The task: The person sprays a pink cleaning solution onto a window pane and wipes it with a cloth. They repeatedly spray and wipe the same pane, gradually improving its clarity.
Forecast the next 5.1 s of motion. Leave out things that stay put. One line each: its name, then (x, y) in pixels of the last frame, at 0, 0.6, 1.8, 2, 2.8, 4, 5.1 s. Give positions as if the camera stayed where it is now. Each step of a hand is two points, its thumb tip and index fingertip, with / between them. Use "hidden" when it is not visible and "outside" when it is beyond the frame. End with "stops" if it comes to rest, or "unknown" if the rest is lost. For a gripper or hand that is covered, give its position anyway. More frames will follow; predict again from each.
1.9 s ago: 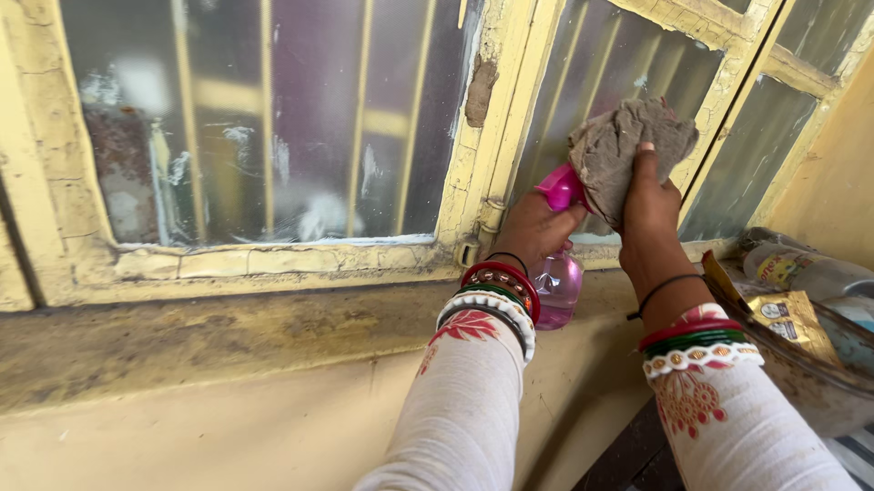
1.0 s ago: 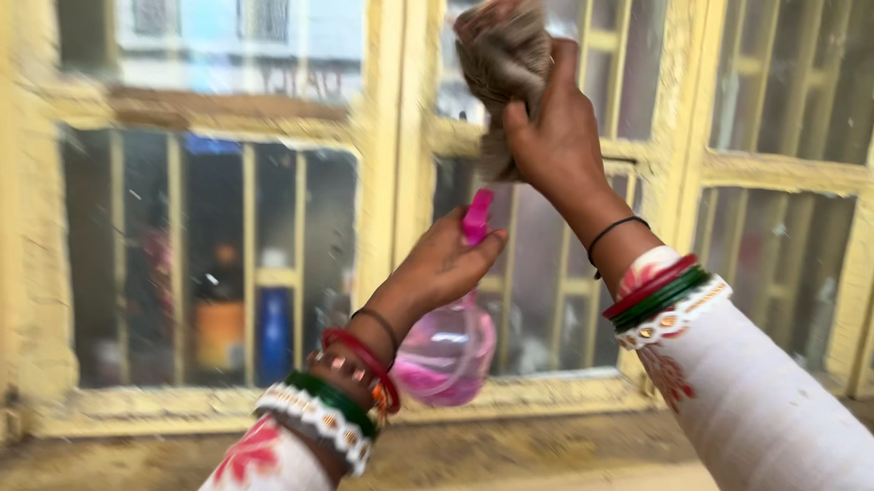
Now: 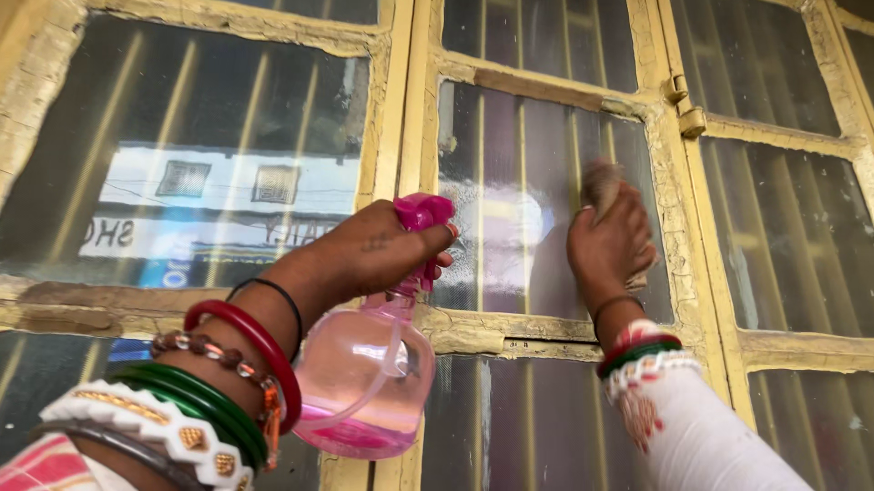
pink spray bottle: (376, 344) (388, 311) (389, 272) (390, 269) (393, 274) (393, 281) (383, 289)
grey-brown cloth: (612, 211) (485, 223) (477, 154) (578, 166) (457, 130) (488, 201) (462, 261)
left hand: (454, 230)/(447, 238) (443, 203)/(449, 208) (437, 171)/(437, 199) (441, 169)/(443, 197) (442, 166)/(449, 192) (432, 170)/(440, 201) (427, 188)/(437, 215)
right hand: (571, 211)/(600, 179) (484, 254)/(484, 201) (470, 179)/(489, 137) (547, 167)/(584, 138) (432, 144)/(434, 97) (492, 226)/(503, 174) (470, 293)/(458, 238)

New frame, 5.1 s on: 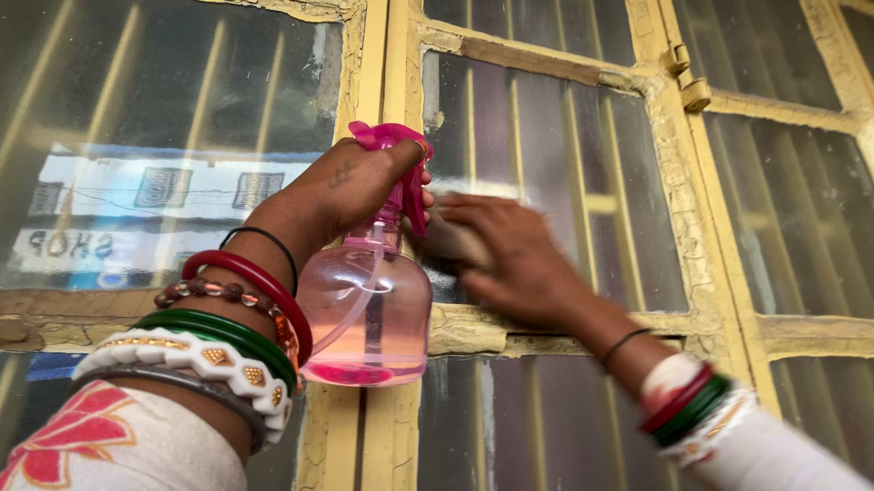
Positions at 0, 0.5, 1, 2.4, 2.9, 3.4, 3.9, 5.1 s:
pink spray bottle: (369, 273) (370, 282) (369, 293) (380, 303) (376, 293) (372, 299) (374, 304) (385, 314)
grey-brown cloth: (462, 239) (528, 143) (547, 300) (499, 253) (635, 178) (498, 200) (482, 255) (506, 196)
left hand: (418, 146)/(431, 182) (415, 153)/(423, 193) (424, 159)/(427, 196) (435, 170)/(435, 217) (437, 169)/(431, 210) (442, 167)/(435, 214) (427, 163)/(437, 207) (428, 169)/(435, 210)
right hand: (472, 276)/(455, 212) (501, 149)/(518, 106) (556, 327)/(521, 294) (442, 269)/(445, 213) (613, 187)/(642, 157) (492, 221)/(490, 171) (467, 281)/(447, 225) (490, 205)/(508, 152)

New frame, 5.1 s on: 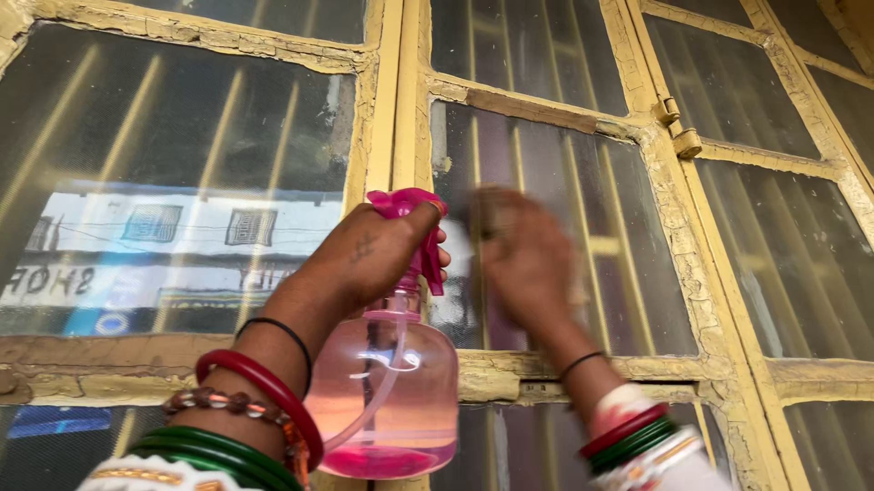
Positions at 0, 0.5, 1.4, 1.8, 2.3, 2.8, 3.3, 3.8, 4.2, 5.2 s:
pink spray bottle: (389, 352) (372, 354) (388, 355) (405, 359) (381, 361) (388, 359) (374, 361) (390, 360) stops
grey-brown cloth: (508, 232) (537, 174) (485, 258) (646, 256) (499, 268) (602, 226) (492, 318) (547, 337) (608, 254) (618, 222)
left hand: (435, 206)/(441, 246) (434, 211)/(435, 248) (441, 212)/(444, 256) (449, 216)/(451, 252) (446, 216)/(444, 261) (439, 211)/(444, 251) (443, 219)/(447, 258) (450, 217)/(451, 254) (457, 214)/(455, 254) (450, 216)/(447, 262)
right hand: (493, 240)/(510, 190) (510, 182)/(533, 150) (474, 288)/(487, 224) (615, 259)/(656, 232) (498, 296)/(511, 237) (574, 230)/(613, 199) (502, 355)/(472, 299) (546, 360)/(521, 312) (594, 260)/(610, 221) (598, 229)/(623, 200)

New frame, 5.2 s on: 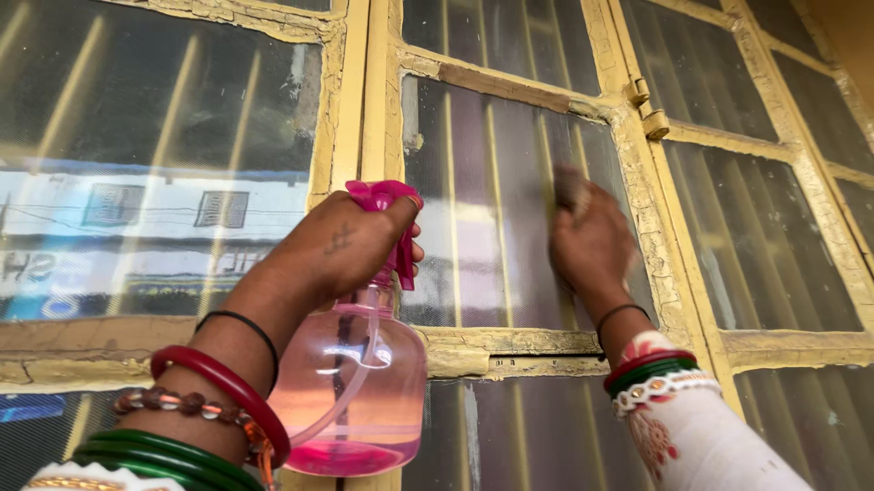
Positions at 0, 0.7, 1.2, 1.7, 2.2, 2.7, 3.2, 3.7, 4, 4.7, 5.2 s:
pink spray bottle: (358, 344) (360, 351) (362, 350) outside outside outside outside outside outside outside outside
grey-brown cloth: (579, 207) (563, 205) (465, 279) (626, 320) outside outside outside (672, 485) outside outside (667, 464)
left hand: (411, 201)/(410, 246) (414, 208)/(415, 252) (405, 206)/(411, 254) (425, 355)/(418, 412) outside outside outside outside outside outside outside
right hand: (560, 214)/(584, 186) (546, 214)/(574, 183) (448, 310)/(440, 239) (609, 337)/(632, 289) outside outside outside (638, 485)/(672, 436) outside outside/(582, 456) (630, 455)/(668, 415)

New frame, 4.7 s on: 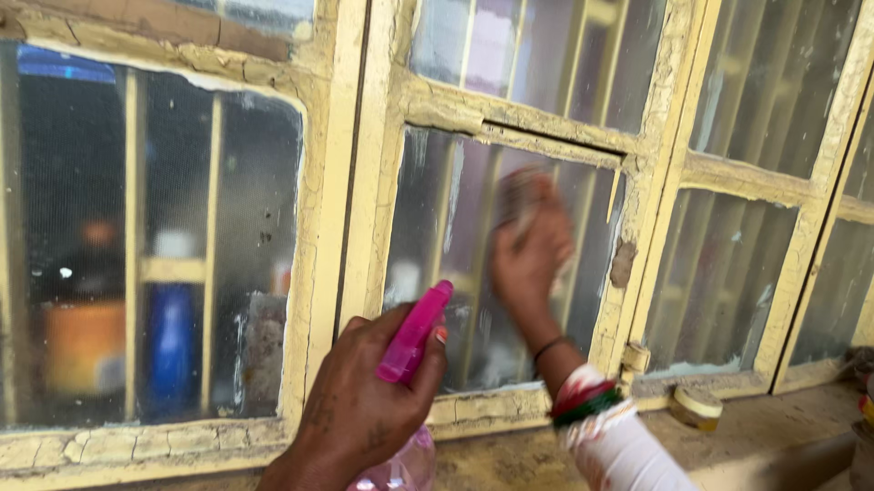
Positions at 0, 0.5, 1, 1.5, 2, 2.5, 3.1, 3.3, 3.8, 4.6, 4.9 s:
pink spray bottle: (396, 434) (381, 427) (351, 425) (339, 429) (315, 436) (317, 438) (354, 418) (364, 419) (364, 437) (415, 427) (387, 440)
grey-brown cloth: (527, 211) (602, 202) (425, 174) (437, 338) (421, 306) (479, 172) (561, 181) (601, 212) (435, 299) (537, 281) (591, 280)
left hand: (440, 342)/(431, 333) (416, 342)/(408, 331) (388, 333)/(380, 303) (373, 333)/(370, 307) (362, 334)/(356, 330) (371, 323)/(363, 328) (399, 313)/(391, 320) (403, 327)/(394, 321) (406, 332)/(392, 309) (456, 389)/(444, 349) (439, 372)/(424, 353)
right hand: (507, 233)/(543, 184) (578, 193)/(617, 171) (412, 214)/(402, 138) (424, 374)/(384, 331) (398, 340)/(373, 288) (445, 190)/(473, 145) (542, 202)/(563, 157) (577, 222)/(616, 200) (411, 328)/(425, 274) (513, 291)/(560, 265) (570, 279)/(606, 277)

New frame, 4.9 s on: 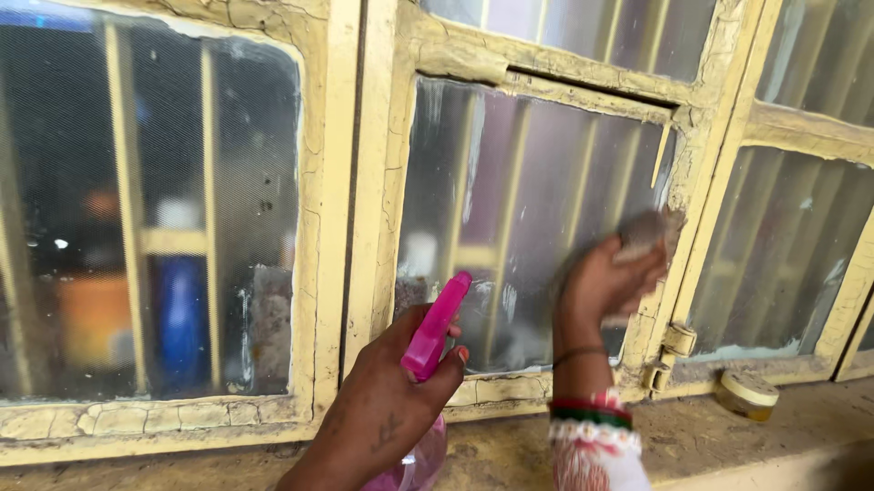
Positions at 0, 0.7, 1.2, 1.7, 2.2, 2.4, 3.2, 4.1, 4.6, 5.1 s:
pink spray bottle: (410, 423) (393, 404) (415, 405) (405, 391) (435, 391) (463, 390) (416, 398) (401, 414) (394, 409) (398, 398)
grey-brown cloth: (639, 248) (542, 195) (501, 320) (510, 158) (584, 194) (655, 160) (624, 153) (478, 276) (656, 149) (563, 147)
left hand: (467, 350)/(450, 328) (431, 338)/(432, 308) (460, 348)/(450, 318) (435, 339)/(433, 309) (483, 348)/(463, 304) (503, 354)/(488, 318) (454, 335)/(446, 315) (447, 336)/(440, 315) (444, 336)/(433, 320) (432, 331)/(423, 304)
right hand: (615, 247)/(656, 245) (542, 223)/(541, 166) (454, 361)/(434, 323) (489, 190)/(521, 125) (583, 221)/(572, 173) (636, 165)/(674, 130) (592, 166)/(640, 118) (461, 312)/(465, 262) (620, 146)/(668, 122) (551, 178)/(562, 112)

